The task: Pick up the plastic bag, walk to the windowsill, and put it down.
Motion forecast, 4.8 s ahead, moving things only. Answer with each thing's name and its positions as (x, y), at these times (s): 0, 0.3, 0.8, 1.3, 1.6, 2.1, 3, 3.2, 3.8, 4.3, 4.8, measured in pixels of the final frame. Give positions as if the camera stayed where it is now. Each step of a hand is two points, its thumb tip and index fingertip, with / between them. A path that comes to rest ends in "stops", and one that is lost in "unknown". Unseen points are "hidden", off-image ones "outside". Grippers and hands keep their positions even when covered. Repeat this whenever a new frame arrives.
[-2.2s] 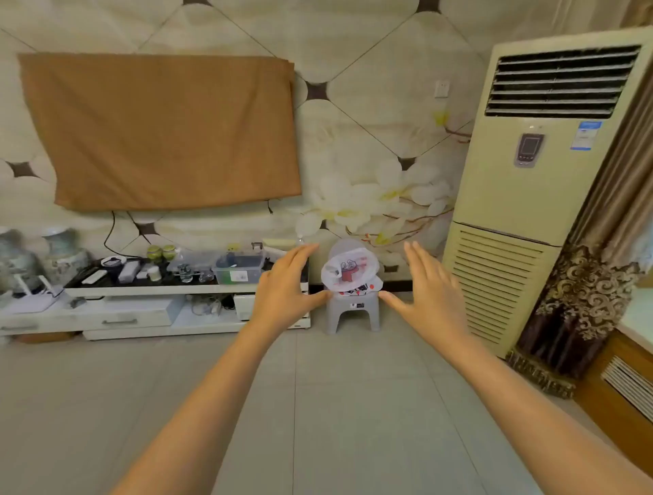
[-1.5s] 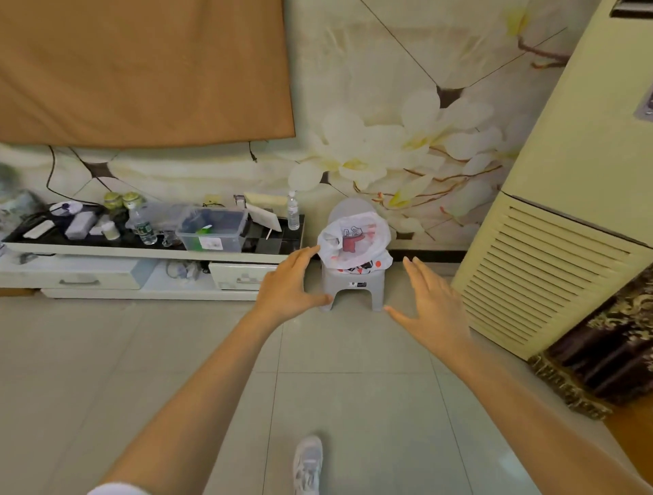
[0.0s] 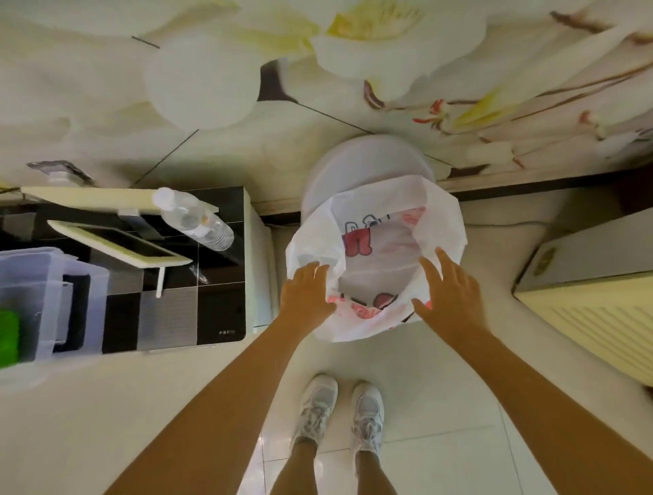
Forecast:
white plastic bag with red print: (375, 257) (375, 257) (375, 257) (389, 256) (386, 265) (393, 262) outside outside hidden hidden hidden
left hand: (340, 298)/(327, 260) (338, 289)/(304, 234) (325, 278)/(315, 241) (330, 265)/(326, 245) (343, 288)/(351, 261) (359, 282)/(371, 261) unknown
right hand: (414, 308)/(427, 264) (413, 294)/(432, 253) (422, 268)/(457, 236) (419, 264)/(423, 243) (413, 277)/(425, 258) (408, 263)/(405, 248) unknown

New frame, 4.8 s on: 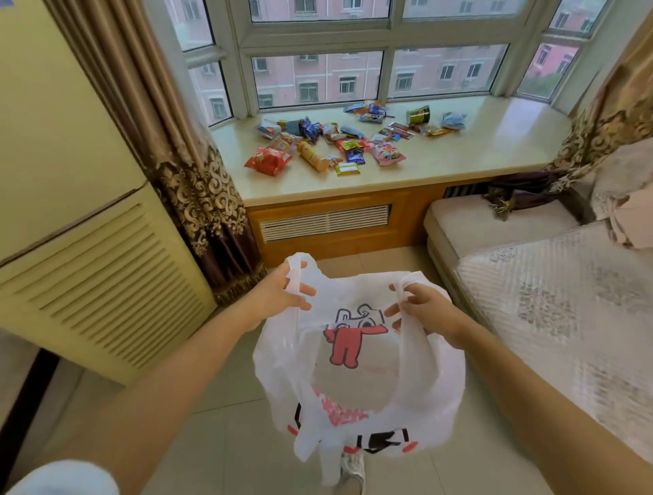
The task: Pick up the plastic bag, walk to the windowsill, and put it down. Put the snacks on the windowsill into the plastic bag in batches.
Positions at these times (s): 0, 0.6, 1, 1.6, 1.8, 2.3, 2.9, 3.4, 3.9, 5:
white plastic bag with red print: (357, 362) (368, 225) (362, 174) (308, 113) (291, 98) (264, 89) (232, 88) (229, 111) stops
left hand: (314, 305)/(311, 263) (355, 190)/(350, 168) (345, 136)/(336, 123) (290, 64)/(285, 53) (275, 54)/(272, 44) (239, 52)/(235, 42) (207, 54)/(198, 42) (212, 79)/(203, 75) (210, 80)/(211, 86) (266, 141)/(259, 136)
right hand: (400, 303)/(389, 288) (410, 191)/(402, 187) (390, 137)/(382, 135) (329, 76)/(322, 73) (311, 65)/(305, 62) (276, 48)/(271, 48) (243, 44)/(236, 43) (242, 72)/(235, 70) (243, 71)/(238, 67) (271, 136)/(262, 134)

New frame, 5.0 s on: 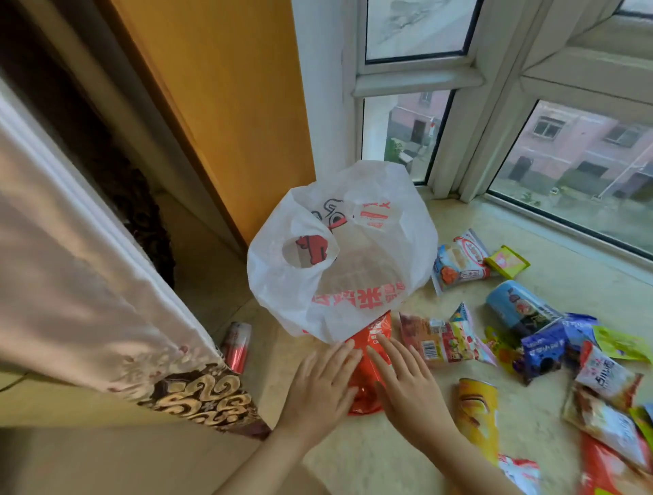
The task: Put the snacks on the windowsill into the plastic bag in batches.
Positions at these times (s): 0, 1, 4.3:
red potato chip bag: (368, 365) (343, 380) (360, 247)
left hand: (356, 390)/(357, 353) (284, 378)/(279, 334) (307, 271)/(290, 235)
right hand: (378, 383)/(371, 351) (342, 402)/(351, 364) (377, 294)/(403, 228)

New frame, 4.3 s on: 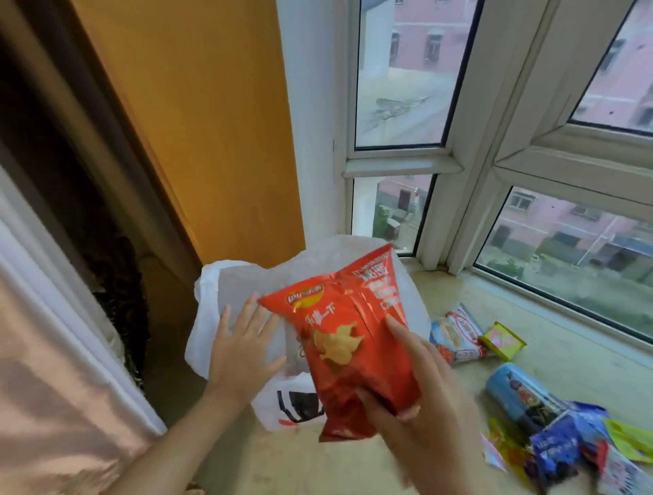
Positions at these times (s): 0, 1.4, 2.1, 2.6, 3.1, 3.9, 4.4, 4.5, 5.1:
red potato chip bag: (349, 337) (351, 350) stops
yellow chip tube: (436, 491) (436, 491) (436, 491) outside (443, 446) (331, 382) (322, 408) (333, 407) (333, 407)
left hand: (291, 354)/(276, 314) (326, 385)/(312, 332) (452, 469)/(460, 410) (448, 460)/(458, 402) (375, 427)/(371, 368) (307, 435)/(333, 424) (335, 482)/(340, 443) (352, 455)/(338, 431) (384, 441)/(358, 414)
right hand: (367, 395)/(393, 322) (345, 371)/(353, 344) outside/(493, 471) outside/(485, 479) (401, 423)/(431, 362) (334, 402)/(301, 372) (352, 432)/(327, 395) (357, 437)/(337, 399) (399, 447)/(398, 420)

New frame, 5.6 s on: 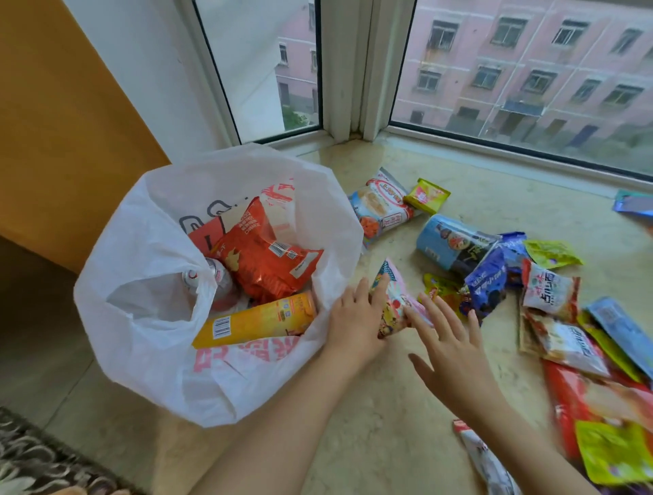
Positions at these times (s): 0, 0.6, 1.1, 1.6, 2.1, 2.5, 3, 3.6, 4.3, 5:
white plastic bag with red print: (216, 284) (216, 284) (216, 284) (216, 284) (216, 284) (216, 284) (216, 284) (216, 284) (236, 268) (253, 260)
pink colorful snack bag: (391, 303) (356, 265) (264, 252) (284, 263) stops
small yellow snack packet: (444, 291) (444, 291) (424, 288) (403, 302) (301, 262) (211, 255) (230, 265) stops
left hand: (386, 331)/(383, 271) (371, 283)/(347, 210) (280, 251)/(244, 204) (304, 265)/(272, 215) (258, 250)/(248, 218) (216, 295)/(176, 229) (237, 303)/(198, 238) (298, 286)/(285, 234) (353, 231)/(308, 195) (434, 172)/(414, 156)
right hand: (414, 368)/(410, 310) (428, 315)/(439, 249) (425, 300)/(413, 263) (394, 321)/(387, 278) (283, 273)/(294, 231) (206, 272)/(216, 235) (239, 260)/(240, 234) (332, 274)/(335, 236) (382, 244)/(384, 227) (461, 245)/(485, 224)

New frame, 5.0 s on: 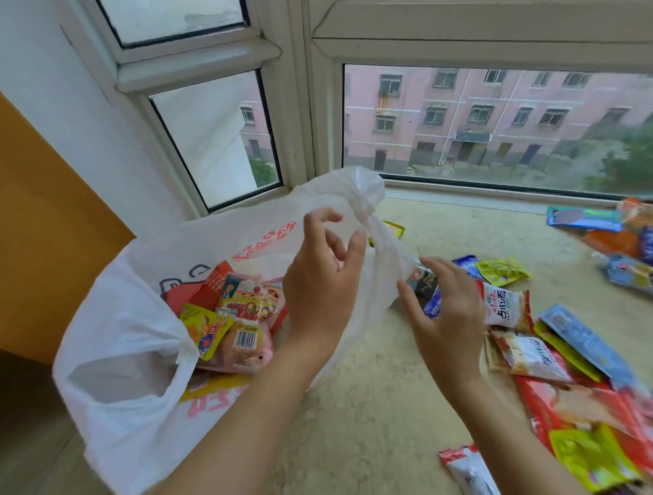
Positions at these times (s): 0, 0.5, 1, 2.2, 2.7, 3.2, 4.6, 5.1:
white plastic bag with red print: (219, 322) (242, 320) stops
light blue and black snack cup: (420, 283) (420, 283) (420, 283) (440, 283) (438, 318) (228, 307) (276, 270) (308, 311)
dark blue cookie packet: (435, 301) (435, 301) (435, 301) (494, 309) (525, 336) (375, 360) (269, 336) hidden
left hand: (359, 226)/(342, 215) (443, 379)/(423, 329) (404, 291)/(432, 247) (445, 314)/(441, 263) (457, 364)/(428, 292) (291, 354)/(188, 297) (294, 300)/(250, 259) (311, 345)/(294, 306)
right hand: (402, 281)/(419, 259) (495, 381)/(509, 344) (466, 361)/(479, 314) (477, 339)/(493, 281) (504, 376)/(522, 295) (370, 422)/(378, 293) (304, 330)/(324, 264) (305, 359)/(316, 295)

